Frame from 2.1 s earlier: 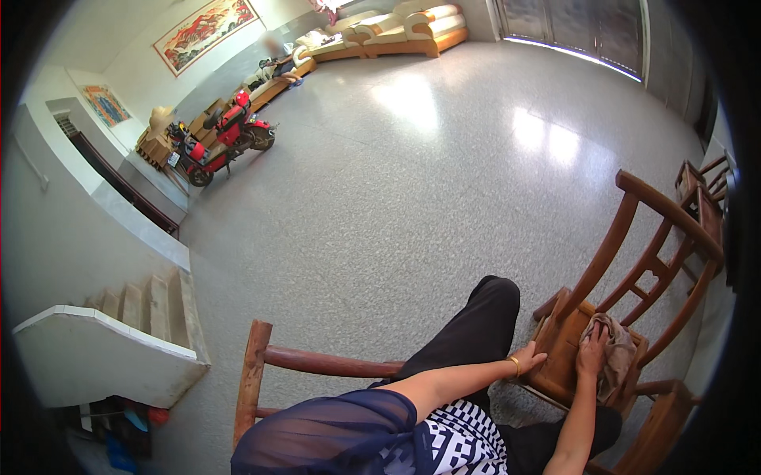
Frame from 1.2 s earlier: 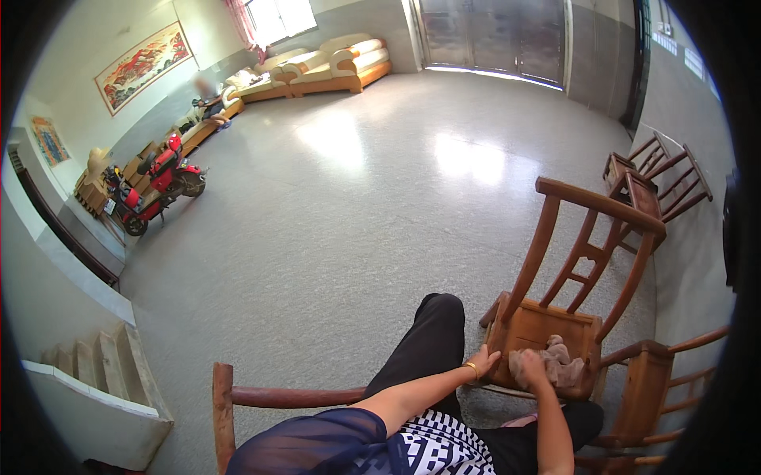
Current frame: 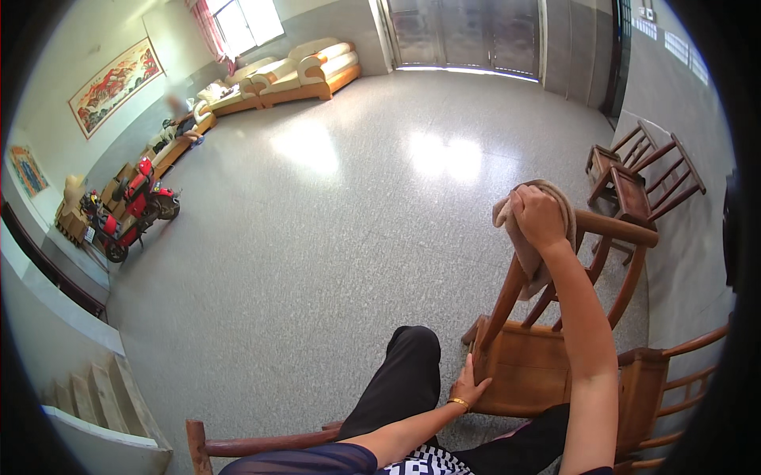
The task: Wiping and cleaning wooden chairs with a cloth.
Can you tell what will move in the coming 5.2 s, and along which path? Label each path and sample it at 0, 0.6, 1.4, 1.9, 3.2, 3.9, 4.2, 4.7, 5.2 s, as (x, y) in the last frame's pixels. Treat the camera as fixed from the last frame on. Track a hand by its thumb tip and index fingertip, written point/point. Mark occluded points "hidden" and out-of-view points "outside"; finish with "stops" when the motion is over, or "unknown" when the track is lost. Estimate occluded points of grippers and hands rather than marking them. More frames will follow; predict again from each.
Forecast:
beige cleaning cloth: (530, 237) (572, 258) (624, 273) (598, 277) (596, 325) (584, 337) (582, 339) (543, 362) (553, 352)
wooden chair: (542, 330) (546, 329) (542, 325) (523, 323) (547, 328) (545, 332) (544, 332) (536, 330) (543, 334)
right hand: (517, 193)/(522, 198) (593, 198)/(594, 206) (648, 219)/(648, 224) (656, 245)/(653, 246) (618, 302)/(635, 303) (592, 337)/(604, 340) (580, 353)/(588, 354) (551, 380)/(558, 373) (588, 327)/(593, 312)

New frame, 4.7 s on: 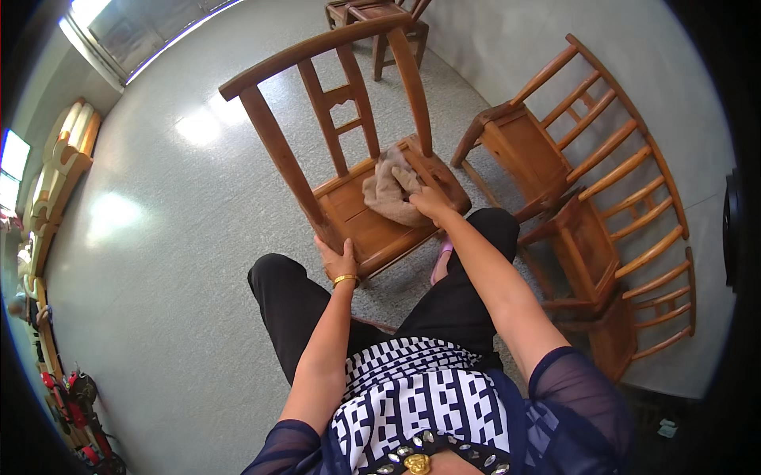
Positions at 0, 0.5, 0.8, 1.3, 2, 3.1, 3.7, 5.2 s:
beige cleaning cloth: (392, 190) (397, 175) (405, 172) (403, 176) (402, 181) (412, 203) (420, 181) (394, 190)
right hand: (415, 196)/(418, 186) (407, 132)/(401, 118) (402, 142)/(413, 125) (414, 145)/(419, 126) (412, 143)/(414, 141) (431, 175)/(417, 164) (432, 159)/(442, 145) (403, 151)/(410, 142)

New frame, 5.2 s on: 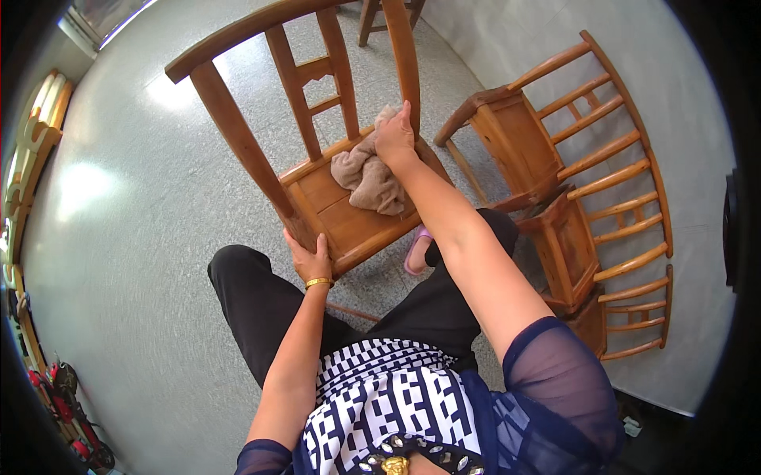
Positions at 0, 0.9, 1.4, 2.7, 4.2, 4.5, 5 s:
beige cleaning cloth: (371, 172) (394, 189) (402, 176) (402, 183) (372, 164) (382, 167) (384, 167)
right hand: (385, 130)/(394, 120) (437, 148)/(441, 143) (416, 148)/(432, 131) (453, 177)/(459, 169) (420, 169)/(419, 154) (423, 194)/(427, 184) (434, 184)/(436, 181)

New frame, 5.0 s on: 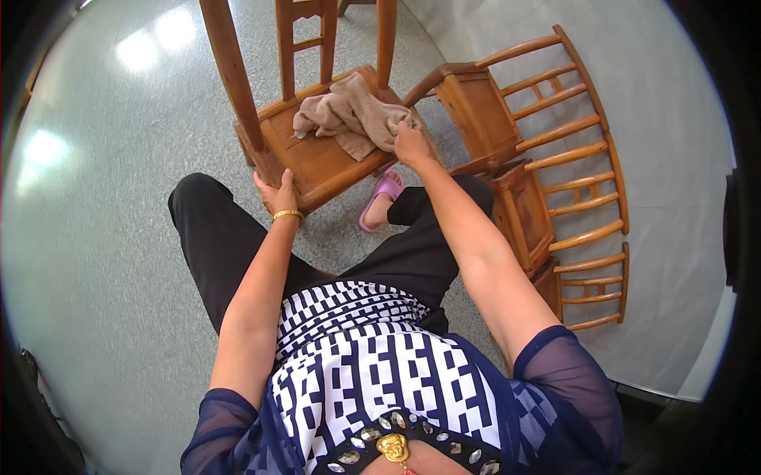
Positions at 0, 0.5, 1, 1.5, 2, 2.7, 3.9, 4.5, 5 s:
beige cleaning cloth: (351, 116) (321, 132) (318, 141) (340, 142) (339, 167) (333, 140) (345, 160) (331, 162) (335, 164)
right hand: (398, 135)/(400, 133) (333, 168)/(333, 168) (337, 177)/(340, 168) (407, 112)/(387, 118) (375, 138)/(354, 139) (357, 95)/(345, 95) (378, 130)/(381, 132) (351, 112)/(356, 112) (370, 134)/(376, 134)

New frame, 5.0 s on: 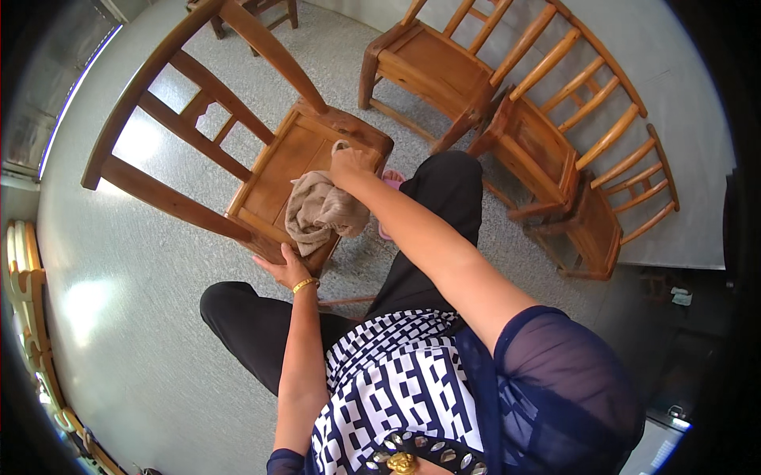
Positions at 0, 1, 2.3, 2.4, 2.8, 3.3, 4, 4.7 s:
beige cleaning cloth: (321, 208) (317, 217) (307, 220) (302, 223) (306, 219) (338, 217) (329, 215) (357, 255)
wooden chair: (262, 162) (248, 171) (243, 167) (244, 165) (244, 165) (245, 173) (243, 174) (245, 184)
left hand: (283, 243)/(252, 254) (279, 244)/(261, 252) (272, 245)/(253, 250) (271, 245)/(253, 249) (268, 248)/(254, 249) (265, 250)/(258, 248) (268, 248)/(262, 248) (265, 244)/(264, 242)
right hand: (336, 162)/(343, 157) (300, 181)/(303, 178) (257, 212)/(260, 208) (257, 206)/(259, 202) (259, 217)/(260, 217) (308, 234)/(308, 232) (266, 200)/(265, 200) (333, 244)/(332, 239)

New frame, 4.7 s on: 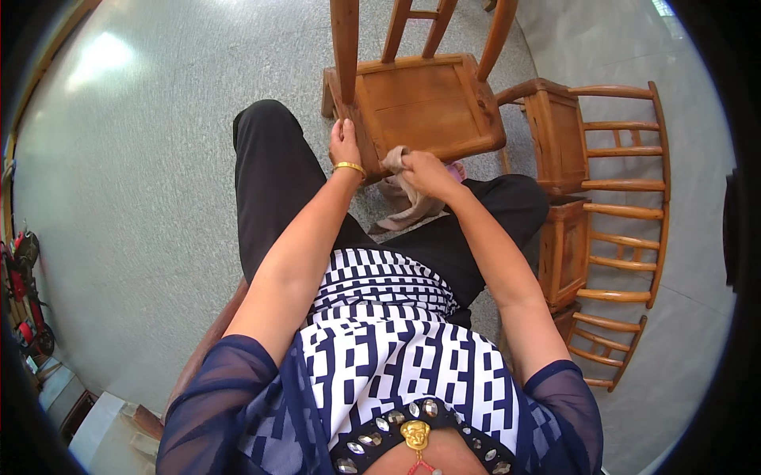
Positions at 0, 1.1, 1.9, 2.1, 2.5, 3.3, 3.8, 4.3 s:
beige cleaning cloth: (410, 196) outside (366, 40) (370, 86) (379, 38) outside outside outside
wooden chair: (408, 63) (404, 55) (407, 51) (420, 55) (422, 47) (408, 55) (420, 60) (426, 52)
left hand: (344, 120)/(337, 118) (342, 9)/(356, 7) (306, 55)/(330, 46) (306, 64)/(314, 63) outside outside outside outside
right hand: (403, 171)/(403, 167) outside (314, 41)/(318, 27) (337, 101)/(336, 92) outside outside unknown

